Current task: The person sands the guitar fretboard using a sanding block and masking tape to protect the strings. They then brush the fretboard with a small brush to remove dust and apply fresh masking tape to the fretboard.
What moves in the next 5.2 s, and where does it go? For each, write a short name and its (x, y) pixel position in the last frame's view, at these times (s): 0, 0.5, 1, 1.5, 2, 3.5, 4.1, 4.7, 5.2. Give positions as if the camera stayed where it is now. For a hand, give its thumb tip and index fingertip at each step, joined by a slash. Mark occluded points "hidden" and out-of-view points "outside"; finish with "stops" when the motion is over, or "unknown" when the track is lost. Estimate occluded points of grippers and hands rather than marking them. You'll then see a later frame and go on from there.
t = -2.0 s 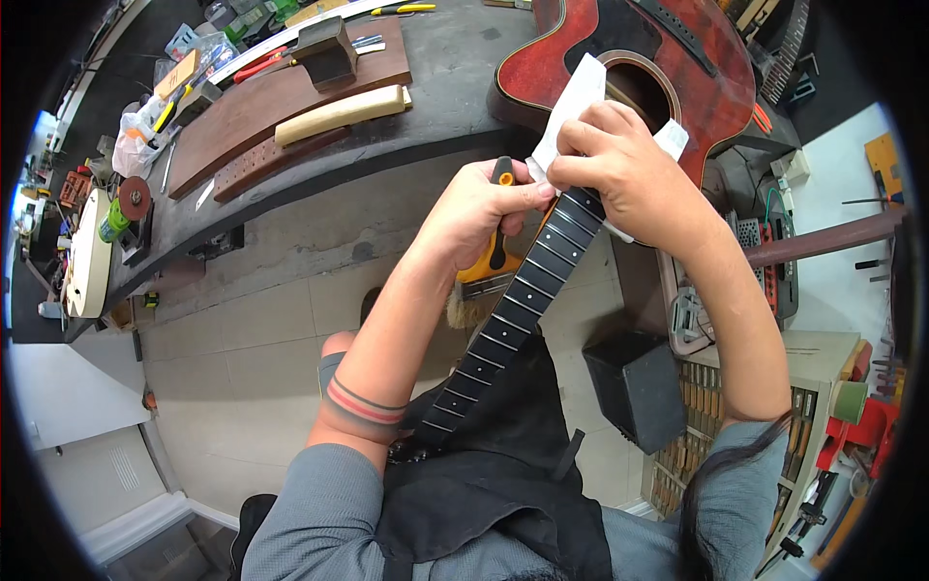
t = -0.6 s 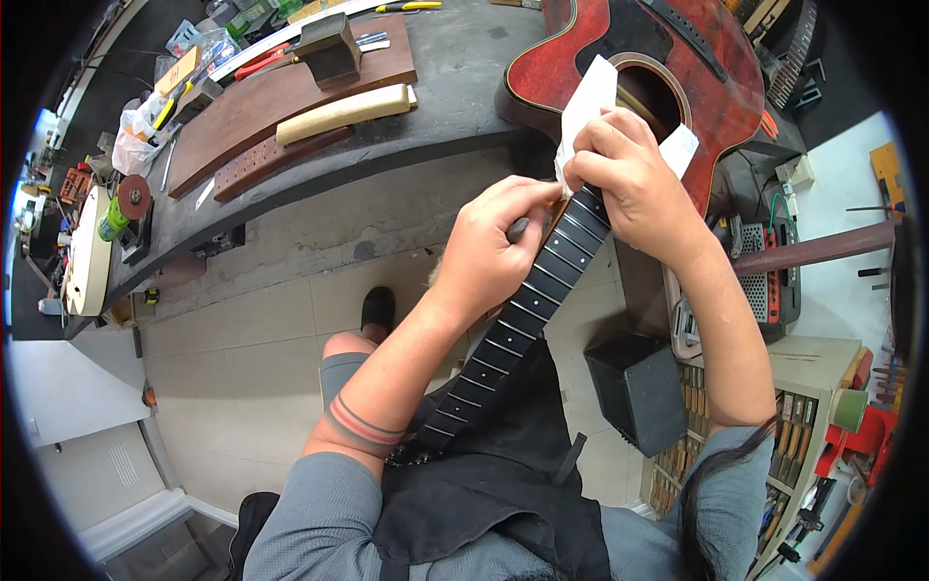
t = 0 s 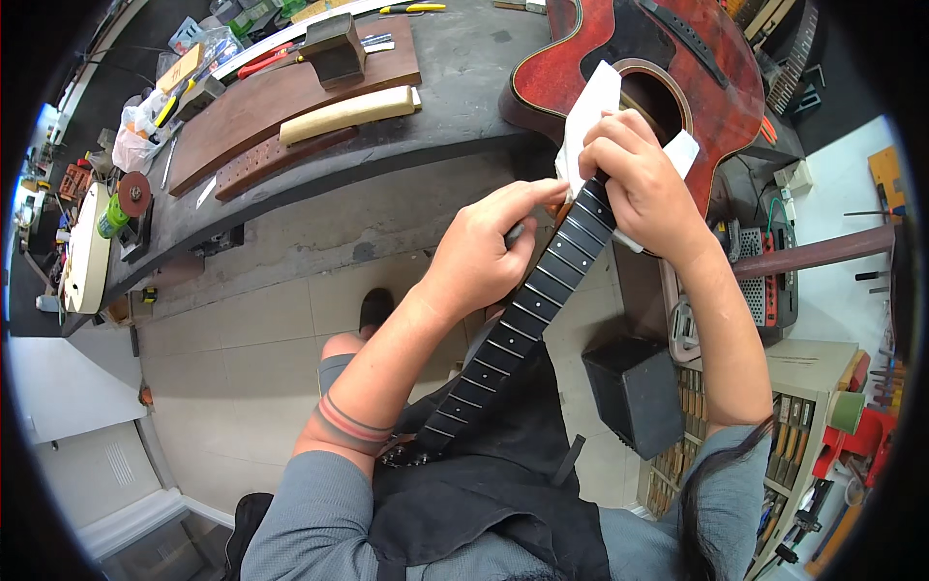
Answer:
red acoustic guitar: (608, 171) (610, 170) (611, 168) (612, 167) (607, 165) (628, 157) (644, 178) (609, 190) (622, 182)
wooden sanding block with file insert: (350, 113) (350, 113) (350, 113) (350, 113) (350, 113) (362, 105) (474, 326) (358, 384) (373, 366)
brush with yellow and black handle: (512, 235) (512, 230) (524, 233) (509, 252) (511, 251) (243, 90) stops
left hand: (527, 224)/(571, 189) (533, 227)/(569, 192) (535, 238)/(575, 188) (520, 247)/(573, 205) (522, 244)/(577, 203) (317, 134)/(313, 104) (440, 327)/(480, 261) (369, 377)/(382, 336) (387, 363)/(397, 314)
right hand: (601, 178)/(594, 174) (608, 167)/(603, 165) (607, 167)/(603, 169) (605, 175)/(597, 179) (590, 185)/(582, 185) (614, 173)/(638, 142) (508, 294)/(512, 227) (543, 340)/(499, 323) (554, 336)/(517, 310)

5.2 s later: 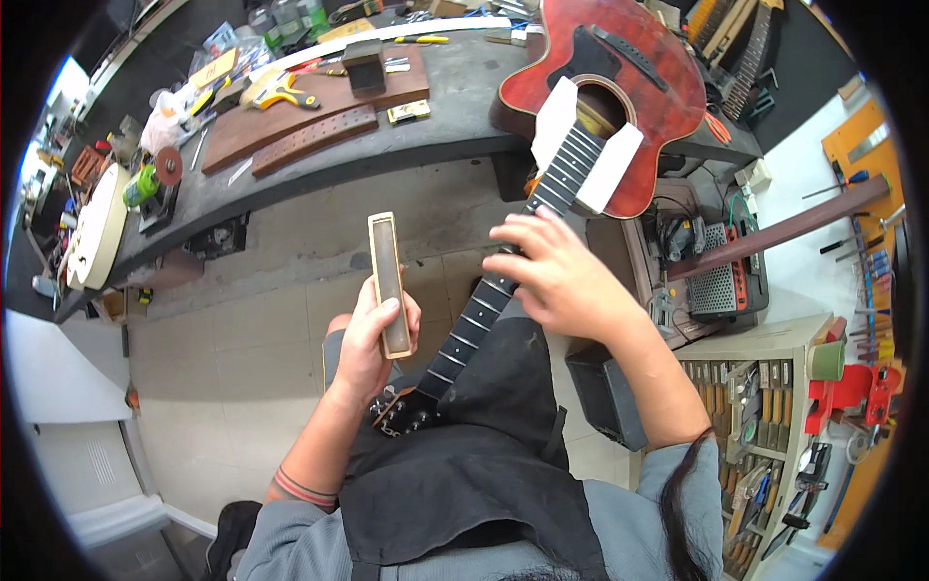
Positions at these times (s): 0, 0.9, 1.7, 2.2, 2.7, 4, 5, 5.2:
red acoustic guitar: (576, 157) (551, 164) (538, 161) (541, 160) stops
wooden sanding block with file insert: (389, 285) (572, 134) (583, 143) (594, 121) (593, 136) (589, 131) (581, 148) (589, 117)
left hand: (396, 298)/(404, 268) (547, 173)/(543, 116) (534, 178)/(540, 119) (544, 158)/(550, 102) (540, 168)/(545, 112) (540, 165)/(543, 113) (533, 179)/(539, 123) (545, 152)/(547, 100)
right hand: (533, 282)/(502, 254) (657, 165)/(650, 149) (649, 160)/(646, 145) stops

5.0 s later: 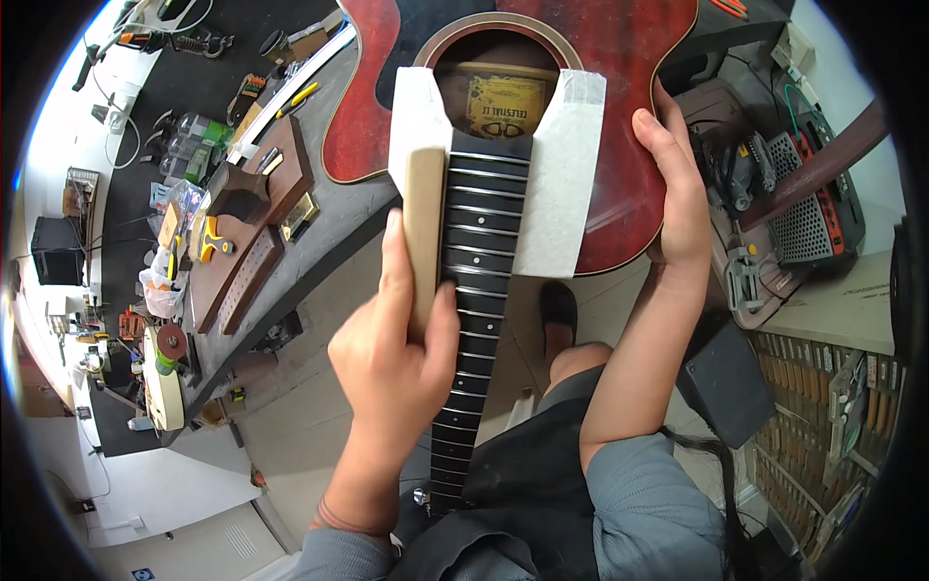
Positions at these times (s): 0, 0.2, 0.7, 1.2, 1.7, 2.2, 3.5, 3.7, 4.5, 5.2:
red acoustic guitar: (488, 177) (491, 172) (495, 174) (488, 173) (495, 175) (499, 176) (496, 177) (505, 175) (503, 175) (511, 178)
wooden sanding block with file insert: (424, 243) (432, 143) (432, 217) (425, 244) (433, 146) (437, 198) (433, 201) (441, 193) (433, 262) (447, 195)
left hand: (442, 264)/(396, 181) (447, 205)/(398, 125) (447, 252)/(398, 168) (443, 273)/(397, 192) (449, 215)/(398, 127) (449, 242)/(403, 152) (450, 237)/(403, 150) (455, 238)/(407, 150) (450, 290)/(401, 202) (457, 249)/(407, 157)

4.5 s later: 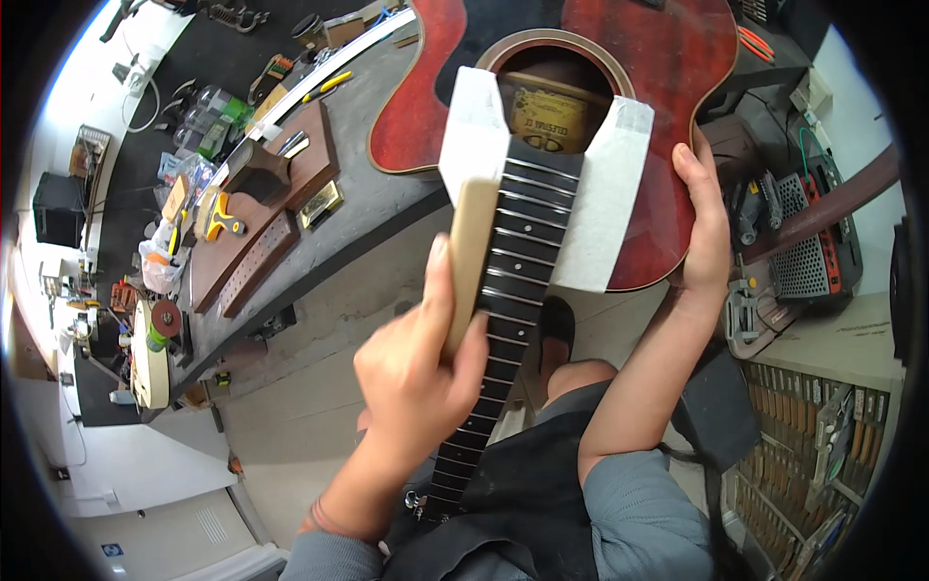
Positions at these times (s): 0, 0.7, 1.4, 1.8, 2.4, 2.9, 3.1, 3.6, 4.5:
red acoustic guitar: (537, 189) (544, 192) (593, 188) (538, 215) (538, 215) (538, 215) (538, 215) (538, 215) (507, 351)
wooden sanding block with file insert: (469, 266) (491, 202) (313, 271) (307, 302) (328, 312) (334, 315) (342, 322) (367, 363) (431, 422)
left hand: (479, 295)/(447, 202) (491, 255)/(458, 159) (286, 300)/(327, 234) (287, 325)/(324, 272) (308, 332)/(341, 288) (320, 334)/(351, 292) (338, 350)/(363, 302) (372, 394)/(374, 312) (430, 439)/(414, 376)
right hand: (689, 144)/(665, 106) (689, 144)/(664, 107) (717, 142)/(700, 114) (620, 129)/(607, 89) (566, 152)/(530, 148) (572, 165)/(522, 161) (579, 166)/(531, 159) (608, 326)/(603, 318) (514, 296)/(499, 291)

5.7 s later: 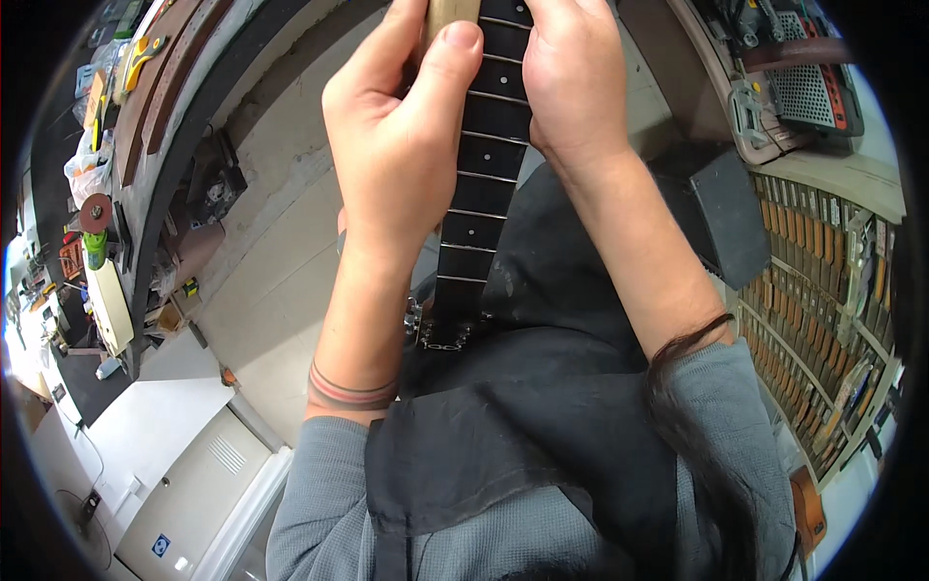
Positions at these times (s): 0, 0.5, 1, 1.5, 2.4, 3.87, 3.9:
red acoustic guitar: (501, 94) (501, 94) (505, 93) (506, 98) (506, 107) (529, 122) (533, 123)
wooden sanding block with file insert: (450, 22) (450, 15) (457, 23) (461, 39) (449, 28) (406, 160) (416, 160)
left hand: (470, 56)/outside (465, 46)/outside (469, 67)/outside (467, 83)/(429, 12) (470, 62)/outside (392, 132)/(391, 62) (407, 142)/(395, 67)
right hand: outside outside outside outside outside (550, 0)/(521, 1) outside

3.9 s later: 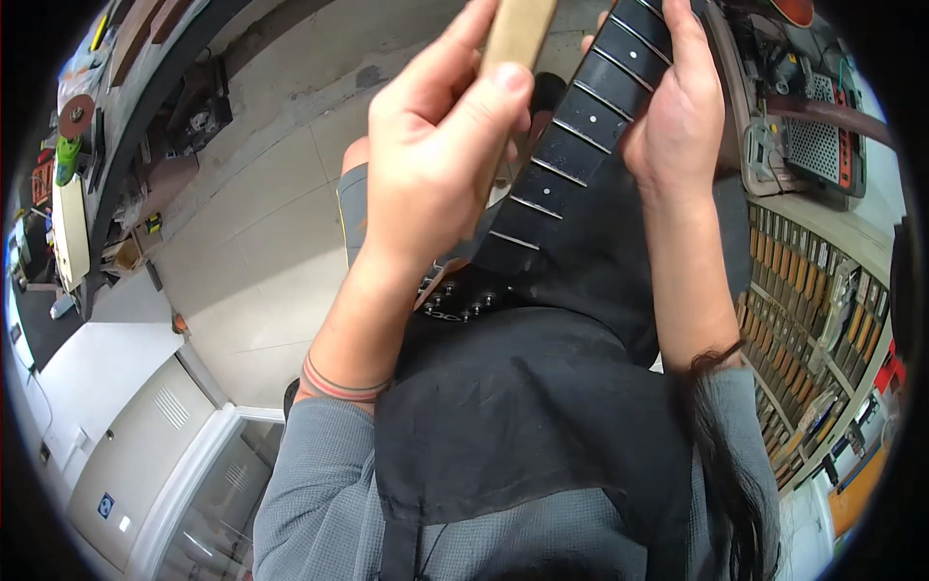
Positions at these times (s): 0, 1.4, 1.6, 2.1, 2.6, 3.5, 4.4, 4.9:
red acoustic guitar: (610, 94) (583, 100) (584, 110) (604, 81) (649, 4) (619, 28) (638, 9) outside
wooden sanding block with file insert: (505, 90) (509, 144) (490, 124) (457, 91) (436, 72) (459, 74) (464, 67) (464, 59)
left hand: (522, 62)/outside (521, 139)/(502, 53) (570, 48)/outside outside (408, 31)/(416, 11) (449, 27)/(469, 29) (457, 32)/(474, 31) (460, 33)/(466, 25)
right hand: outside outside outside outside (637, 119)/(560, 89) (517, 240)/(534, 136) (553, 208)/(560, 120) (571, 173)/(574, 98)

